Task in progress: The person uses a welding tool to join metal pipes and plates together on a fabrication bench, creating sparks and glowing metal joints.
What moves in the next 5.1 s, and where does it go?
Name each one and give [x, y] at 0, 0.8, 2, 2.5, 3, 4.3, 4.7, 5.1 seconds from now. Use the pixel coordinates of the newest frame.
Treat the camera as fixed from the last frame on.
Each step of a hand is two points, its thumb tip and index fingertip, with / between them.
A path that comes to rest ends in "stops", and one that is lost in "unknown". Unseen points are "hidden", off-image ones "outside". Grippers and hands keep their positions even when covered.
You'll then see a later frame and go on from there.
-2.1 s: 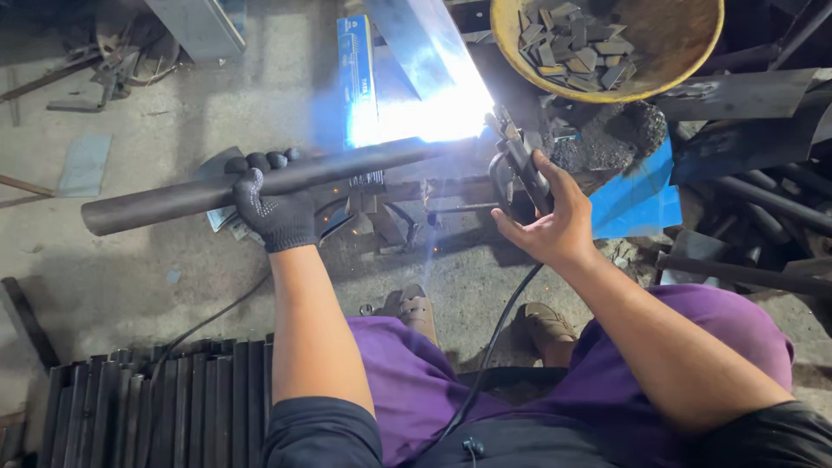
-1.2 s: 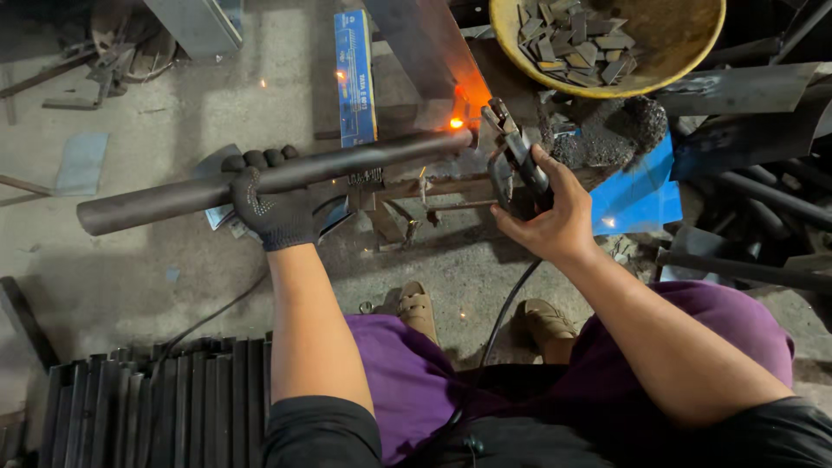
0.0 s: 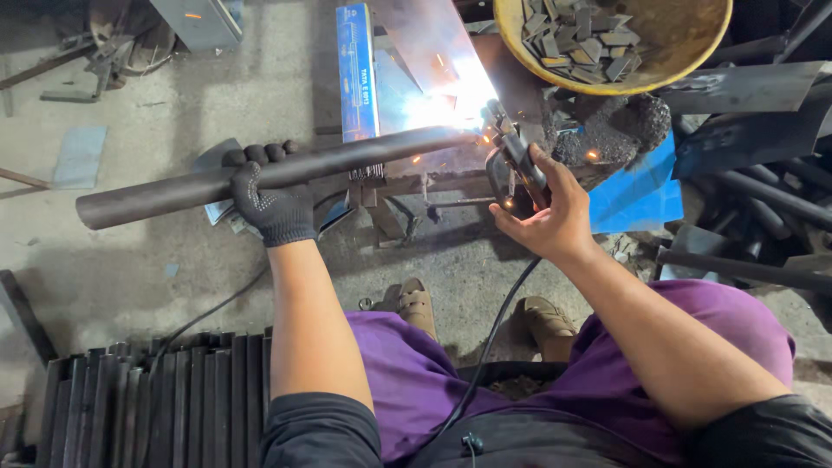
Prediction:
steel pipe with welded blade plate: [331, 160] [331, 161] [342, 156] [346, 157] [344, 154] [368, 115] [375, 100] [378, 89]
welding electrode holder with cable: [519, 159] [515, 161] [534, 146] [536, 150] [528, 153] [529, 166] [527, 165] [522, 169]
left hand: [250, 166]/[239, 158] [254, 167]/[241, 160] [311, 143]/[290, 139] [334, 143]/[304, 128] [337, 139]/[306, 127] [395, 76]/[386, 84] [403, 62]/[394, 75] [406, 50]/[395, 67]
right hand: [494, 208]/[537, 147] [495, 211]/[533, 149] [516, 198]/[552, 133] [518, 192]/[535, 133] [512, 199]/[534, 141] [507, 203]/[545, 153] [505, 201]/[540, 158] [502, 205]/[539, 161]

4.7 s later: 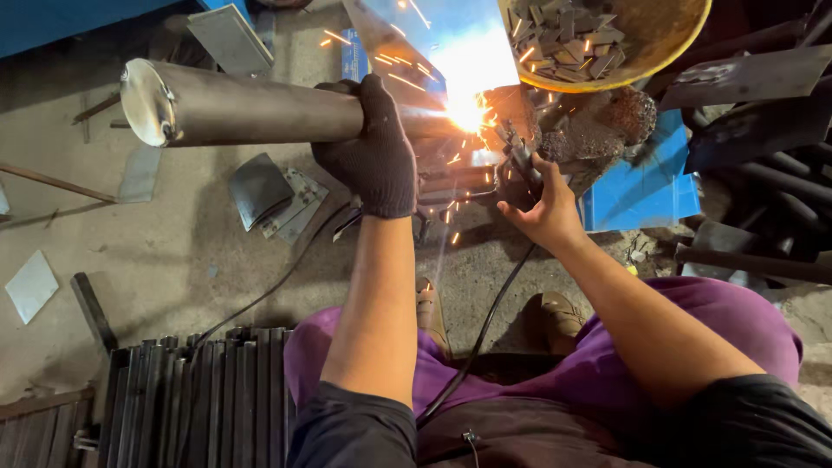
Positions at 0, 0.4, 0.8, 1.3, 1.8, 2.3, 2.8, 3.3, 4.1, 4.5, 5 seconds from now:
steel pipe with welded blade plate: [348, 114] [351, 104] [351, 97] [348, 88] [348, 85] [350, 78] [350, 79] [343, 81] [332, 92] [334, 126] [382, 197]
welding electrode holder with cable: [519, 168] [516, 171] [513, 178] [508, 180] [504, 185] [501, 183] [501, 182] [503, 180] [582, 131] [577, 146] [779, 62]
left hand: [371, 78]/[365, 91] [373, 67]/[366, 83] [370, 59]/[360, 76] [372, 54]/[353, 68] [371, 52]/[344, 65] [371, 43]/[340, 55] [370, 44]/[341, 57] [362, 47]/[333, 58] [354, 64]/[331, 70] [361, 97]/[341, 100] [423, 175]/[405, 180]
right hand: [498, 204]/[532, 160] [497, 208]/[532, 163] [514, 193]/[518, 167] [497, 208]/[514, 172] [490, 216]/[515, 182] [490, 218]/[513, 177] [490, 218]/[512, 180] [487, 216]/[509, 178] [554, 177]/[602, 134] [560, 191]/[599, 145] [746, 121]/[801, 58]

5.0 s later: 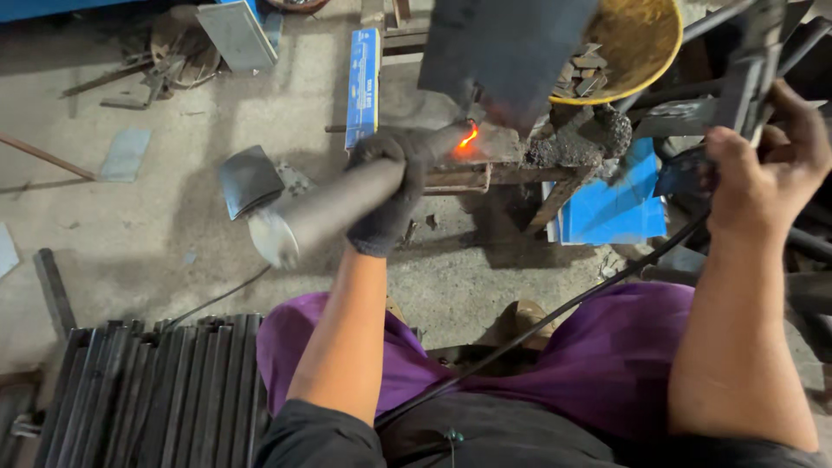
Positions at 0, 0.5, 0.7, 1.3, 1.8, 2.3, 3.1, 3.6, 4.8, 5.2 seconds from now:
steel pipe with welded blade plate: [387, 174] [440, 233] [459, 236] [464, 235] [468, 233] [468, 236] [467, 230] [470, 227] [448, 219] [446, 216]
welding electrode holder with cable: [744, 91] [554, 152] [549, 162] [542, 165] stops
left hand: [428, 158]/[411, 160] [460, 284]/[455, 268] [460, 319]/[472, 300] [468, 312]/[480, 300] [470, 318]/[485, 305] [470, 314]/[486, 305] [473, 312]/[483, 297] [470, 307]/[478, 292] [456, 269]/[458, 255] [453, 263]/[457, 256]
right hand: [715, 137]/[762, 92] [539, 210]/[578, 139] [535, 210]/[567, 144] [524, 208]/[555, 151] [525, 205]/[553, 147] [527, 204]/[553, 146] [529, 201]/[560, 147] [529, 206]/[560, 153] [522, 203]/[551, 154] [521, 203]/[545, 156]

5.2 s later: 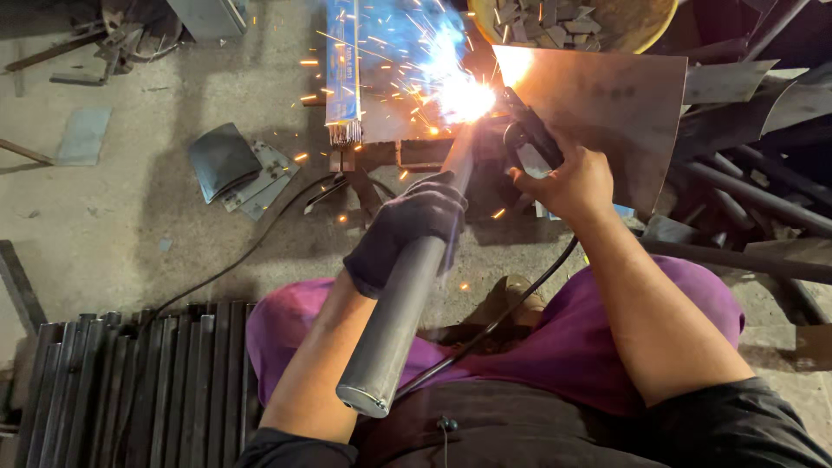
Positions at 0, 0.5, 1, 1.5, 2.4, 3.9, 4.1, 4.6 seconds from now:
steel pipe with welded blade plate: [442, 195] [439, 194] [437, 188] [434, 184] [437, 186] [431, 190] [424, 176] [391, 158]
welding electrode holder with cable: [530, 133] [528, 134] [527, 140] [522, 146] [539, 129] [563, 125] [695, 128] [767, 313]
left hand: [451, 245]/[455, 238] [445, 240]/[448, 229] [440, 234]/[442, 224] [443, 232]/[441, 219] [445, 235]/[439, 220] [443, 220]/[426, 201] [434, 201]/[415, 183] [381, 171]/[351, 152]
right hand: [514, 176]/[538, 127] [514, 177]/[546, 121] [510, 180]/[546, 127] [504, 187]/[540, 138] [517, 170]/[554, 126] [547, 163]/[585, 112] [755, 157]/[699, 121] [831, 321]/[778, 299]

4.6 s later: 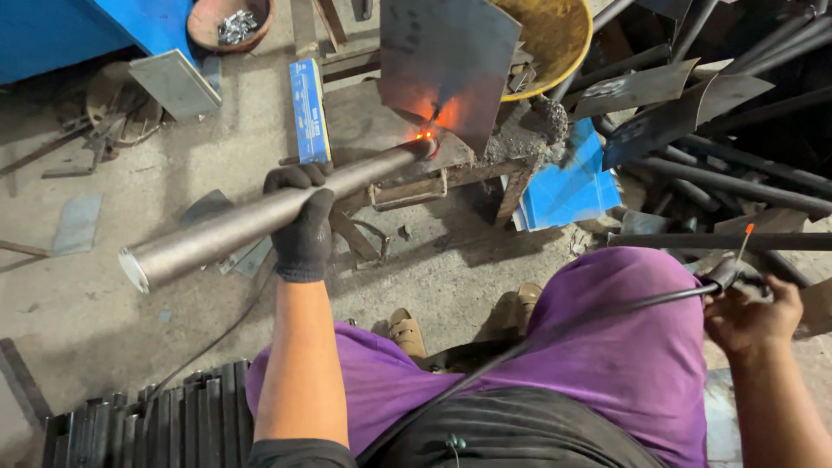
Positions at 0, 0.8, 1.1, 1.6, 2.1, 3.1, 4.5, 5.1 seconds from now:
steel pipe with welded blade plate: [341, 182] [446, 223] [444, 219] [446, 213] [448, 214] [448, 213] [433, 204] [388, 181]
welding electrode holder with cable: [722, 277] [510, 156] [491, 142] [494, 144] [495, 136] [499, 144] [550, 107] [748, 328]
left hand: [333, 194]/[306, 182] [494, 287]/[487, 275] [488, 291]/[485, 275] [490, 285]/[490, 273] [491, 279]/[486, 270] [491, 273]/[481, 267] [467, 255]/[455, 247] [382, 172]/[366, 174]
right hand: [775, 274]/[728, 263] [512, 204]/[539, 144] [482, 179]/[501, 133] [484, 181]/[507, 134] [485, 172]/[509, 129] [485, 180]/[511, 136] [544, 149]/[563, 118] [773, 306]/[723, 309]

